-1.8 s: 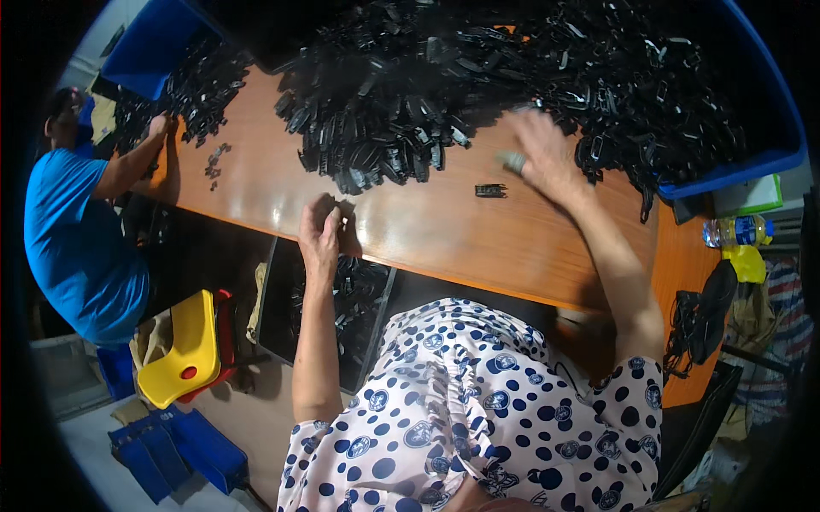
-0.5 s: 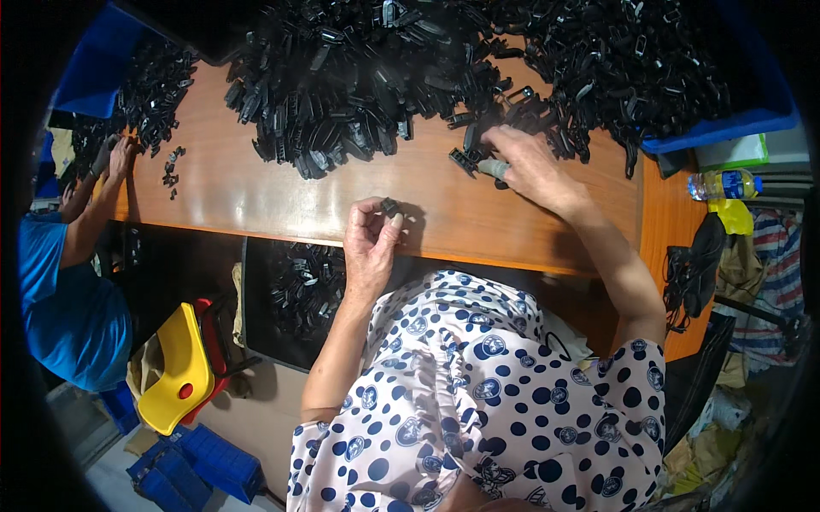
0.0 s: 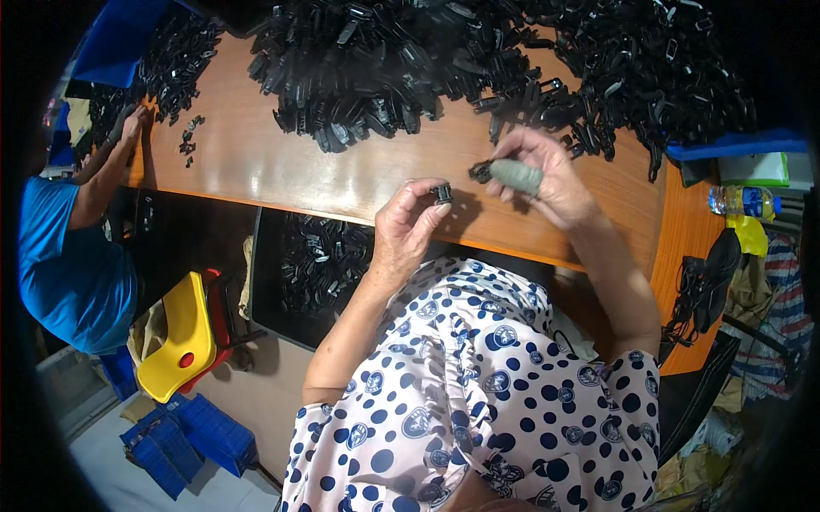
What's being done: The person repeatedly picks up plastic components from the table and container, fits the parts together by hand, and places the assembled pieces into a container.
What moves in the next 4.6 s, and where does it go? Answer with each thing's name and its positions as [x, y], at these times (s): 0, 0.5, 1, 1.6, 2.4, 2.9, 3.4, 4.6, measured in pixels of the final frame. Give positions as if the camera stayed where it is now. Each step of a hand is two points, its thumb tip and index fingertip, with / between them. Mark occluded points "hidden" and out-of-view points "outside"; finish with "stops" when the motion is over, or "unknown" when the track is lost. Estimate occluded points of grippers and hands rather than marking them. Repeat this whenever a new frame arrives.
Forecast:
black plastic buckle body: [441, 195] [464, 207] [470, 233] [486, 209] hidden hidden hidden hidden
black plastic buckle loop: [483, 170] [488, 203] [482, 233] [491, 213] hidden hidden hidden hidden
black plastic buckle body: [490, 168] [490, 168] [490, 168] [490, 168] [483, 170] [490, 189] [490, 213] hidden
black plastic buckle loop: hidden [546, 169] [546, 169] [546, 169] [537, 169] [523, 185] [505, 212] hidden
left hand: [445, 204]/[442, 185] [463, 218]/[463, 199] [473, 246]/[470, 224] [493, 221]/[497, 202] [481, 185]/[483, 169] [487, 205]/[485, 189] [493, 224]/[490, 206] [367, 258]/[349, 233]
right hand: [503, 171]/[496, 154] [505, 198]/[498, 193] [497, 234]/[492, 228] [500, 215]/[475, 183] [531, 187]/[528, 164] [518, 199]/[518, 178] [512, 221]/[507, 208] [521, 177]/[519, 148]

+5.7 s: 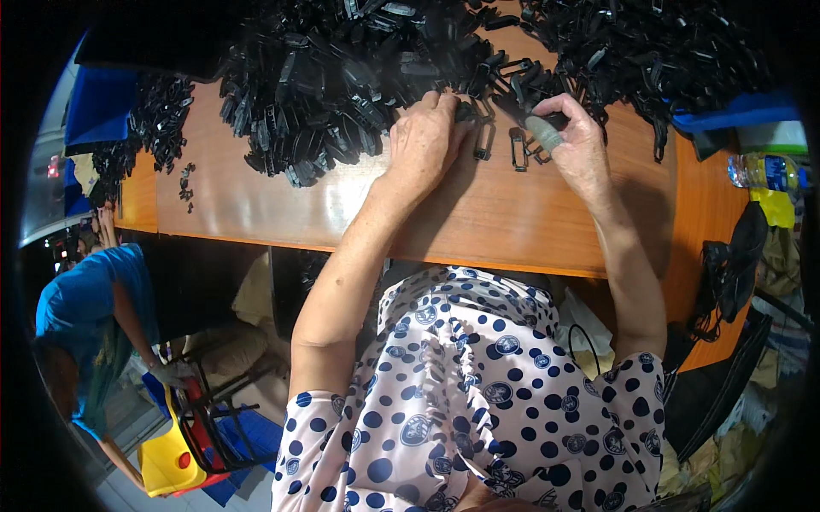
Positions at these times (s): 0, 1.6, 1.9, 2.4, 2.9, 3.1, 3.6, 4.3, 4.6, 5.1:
black plastic buckle body: [461, 111] [434, 225] [433, 236] [422, 239] [410, 226] hidden hidden hidden hidden hidden
black plastic buckle loop: [512, 108] [449, 225] [445, 235] [430, 242] [417, 229] hidden hidden hidden hidden hidden
black plastic buckle body: hidden hidden hidden hidden hidden hidden hidden [339, 183] [376, 201] [408, 212]
black plastic buckle loop: hidden [443, 167] [443, 167] [443, 167] [443, 167] [440, 170] [433, 171] [440, 154] [421, 178] [425, 205]
left hand: [463, 119]/[453, 100] [436, 236]/[428, 217] [439, 250]/[432, 234] [428, 254]/[423, 232] [406, 229]/[410, 214] [317, 202]/[312, 192] [303, 174]/[288, 175] [348, 190]/[335, 176] [383, 211]/[376, 194] [409, 226]/[399, 207]
right hand: [533, 123]/[534, 108] [458, 220]/[457, 210] [446, 232]/[445, 227] [430, 251]/[408, 222] [427, 247]/[415, 194] [466, 194]/[439, 153] [446, 171]/[442, 162] [441, 151]/[435, 137] [428, 178]/[426, 169] [430, 206]/[428, 190]

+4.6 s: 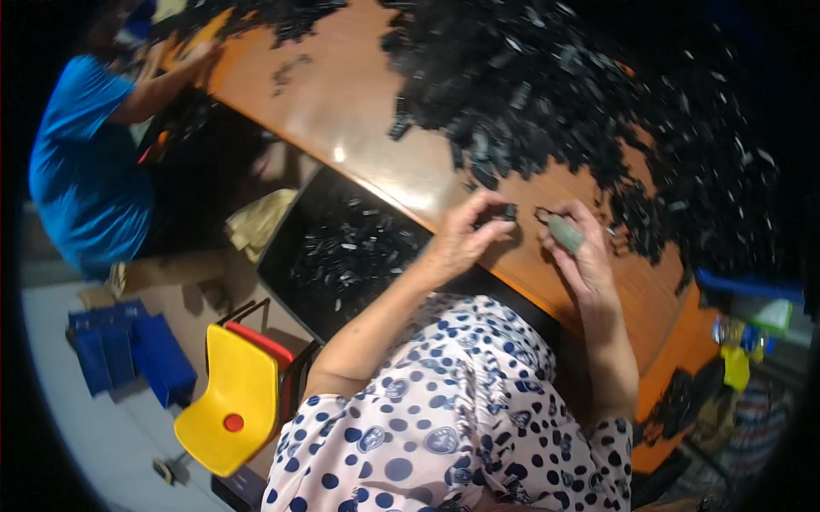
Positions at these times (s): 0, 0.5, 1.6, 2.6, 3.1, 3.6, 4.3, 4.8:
black plastic buckle body: [505, 212] [529, 237] [528, 272] hidden hidden hidden hidden hidden
black plastic buckle loop: [547, 218] [547, 240] [531, 277] hidden hidden hidden hidden hidden
black plastic buckle body: hidden [478, 194] [478, 194] [534, 238] [552, 262] [533, 295] [536, 276] [520, 265]
black plastic buckle loop: [596, 221] [596, 221] [596, 221] [567, 239] [563, 267] [542, 297] [540, 283] [522, 269]
left hand: [508, 224]/[507, 207] [523, 248]/[525, 229] [530, 289]/[537, 278] [528, 250]/[526, 230] [538, 267]/[551, 248] [529, 306]/[531, 290] [539, 280]/[544, 274] [526, 270]/[531, 267]
right hand: [558, 222]/[557, 214] [557, 243]/[555, 230] [540, 286]/[534, 249] [585, 253]/[585, 242] [570, 274]/[564, 258] [542, 302]/[536, 293] [546, 288]/[534, 264] [540, 310]/[547, 264]

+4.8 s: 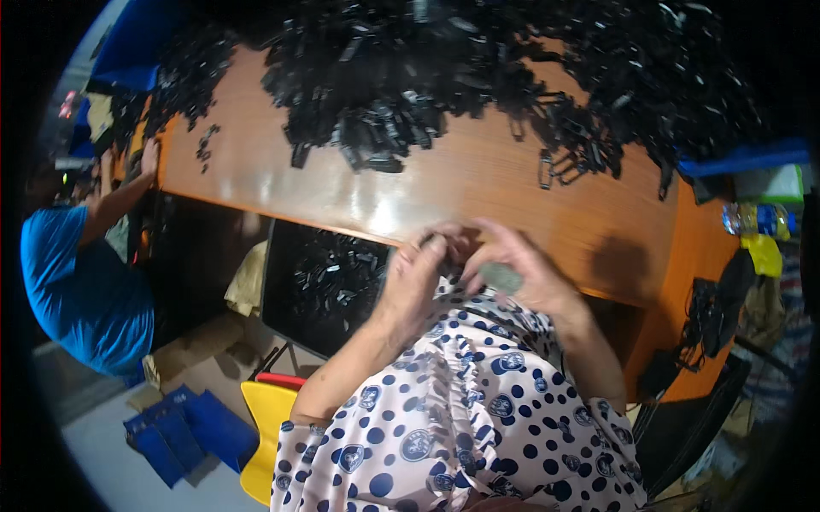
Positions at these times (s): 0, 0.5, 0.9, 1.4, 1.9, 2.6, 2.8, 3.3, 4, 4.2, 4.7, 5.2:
black plastic buckle body: hidden [351, 158] [416, 191] [460, 217] [462, 220] [448, 257] [420, 248] hidden hidden hidden hidden hidden
black plastic buckle loop: [545, 169] [533, 157] [499, 179] [479, 210] [480, 211] [452, 255] [416, 255] hidden hidden hidden hidden hidden
black plastic buckle body: [300, 154] [300, 154] [300, 154] [300, 154] [300, 154] [300, 154] [300, 154] [300, 154] [312, 162] [406, 189] [483, 218] [476, 245]
black plastic buckle loop: hidden hidden hidden hidden hidden hidden hidden hidden [528, 123] [522, 149] [507, 217] [488, 244]
left hand: [444, 242]/[455, 236] [369, 159]/[351, 159] [424, 202]/[406, 194] [460, 228]/[459, 211] [461, 231]/[460, 213] [452, 269]/[455, 254] [425, 266]/[421, 242] [348, 274]/[338, 257] [312, 171]/[313, 156] [410, 206]/[409, 189] [479, 229]/[478, 211] [473, 254]/[474, 235]
right hand: [482, 277]/[476, 225] [533, 158]/[531, 136] [511, 190]/[514, 172] [485, 225]/[484, 207] [486, 226]/[482, 213] [461, 254]/[455, 244] [418, 274]/[402, 222] [463, 221]/[467, 171] [524, 134]/[517, 101] [523, 148]/[521, 116] [521, 214]/[524, 200] [504, 245]/[506, 233]

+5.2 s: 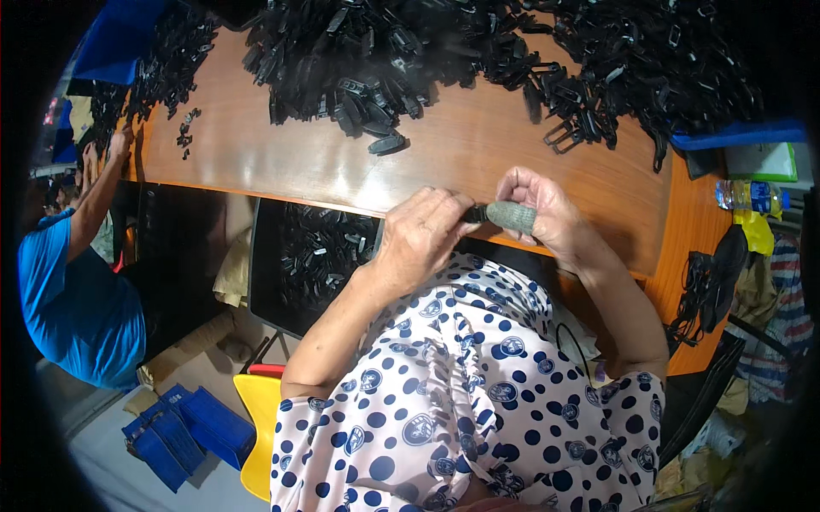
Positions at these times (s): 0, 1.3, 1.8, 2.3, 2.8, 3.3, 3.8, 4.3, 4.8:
black plastic buckle body: [387, 145] [394, 141] [409, 158] [445, 184] [457, 188] [472, 182] [460, 222] hidden hidden
black plastic buckle loop: [559, 133] [551, 128] [522, 133] [466, 185] [472, 190] [481, 189] [467, 228] hidden hidden
black plastic buckle loop: [568, 143] [568, 143] [568, 143] [568, 143] [568, 143] [568, 143] [568, 143] [550, 130] [496, 145]
left hand: [470, 224]/[470, 203] [392, 153]/[387, 139] [401, 149]/[412, 143] [451, 198]/[448, 171] [461, 202]/[459, 181] [478, 203]/[475, 182] [459, 231]/[466, 223] [340, 144]/[329, 134] [394, 149]/[378, 126]
right hand: [503, 213]/[504, 201] [576, 143]/[568, 127] [527, 142]/[518, 119] [477, 191]/[470, 175] [478, 194]/[473, 178] [500, 187]/[469, 159] [488, 234]/[461, 188] [570, 135]/[558, 118] [499, 160]/[495, 139]

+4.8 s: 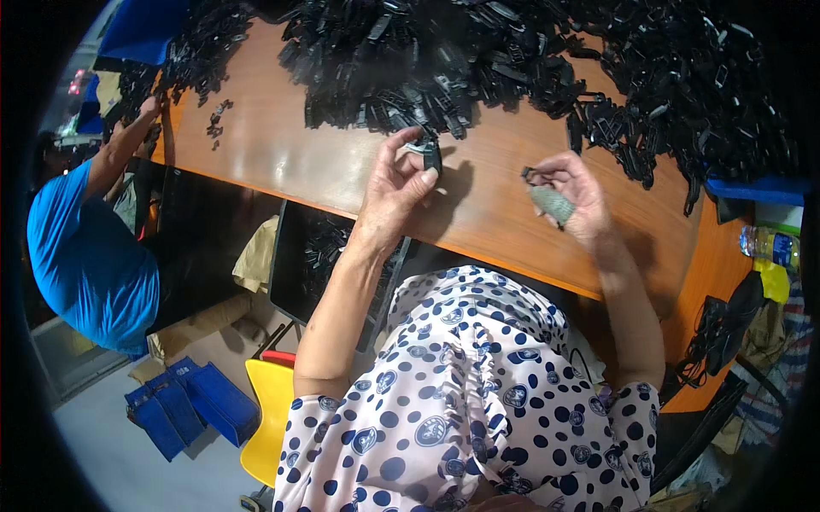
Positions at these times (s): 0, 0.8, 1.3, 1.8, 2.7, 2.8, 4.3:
black plastic buckle body: [429, 151] [510, 190] [512, 222] [521, 255] [508, 231] [487, 218] hidden
black plastic buckle loop: [534, 177] [539, 186] [530, 226] [534, 258] [516, 237] [492, 221] hidden
left hand: [434, 171]/[419, 143] [514, 207]/[513, 183] [508, 237]/[506, 212] [518, 271]/[519, 250] [507, 225]/[517, 221] [491, 214]/[499, 210] [464, 241]/[466, 206]
right hand: [537, 194]/[535, 171] [549, 198]/[543, 181] [542, 233]/[538, 214] [542, 266]/[529, 250] [528, 251]/[524, 193] [534, 253]/[534, 185] [537, 198]/[539, 158]

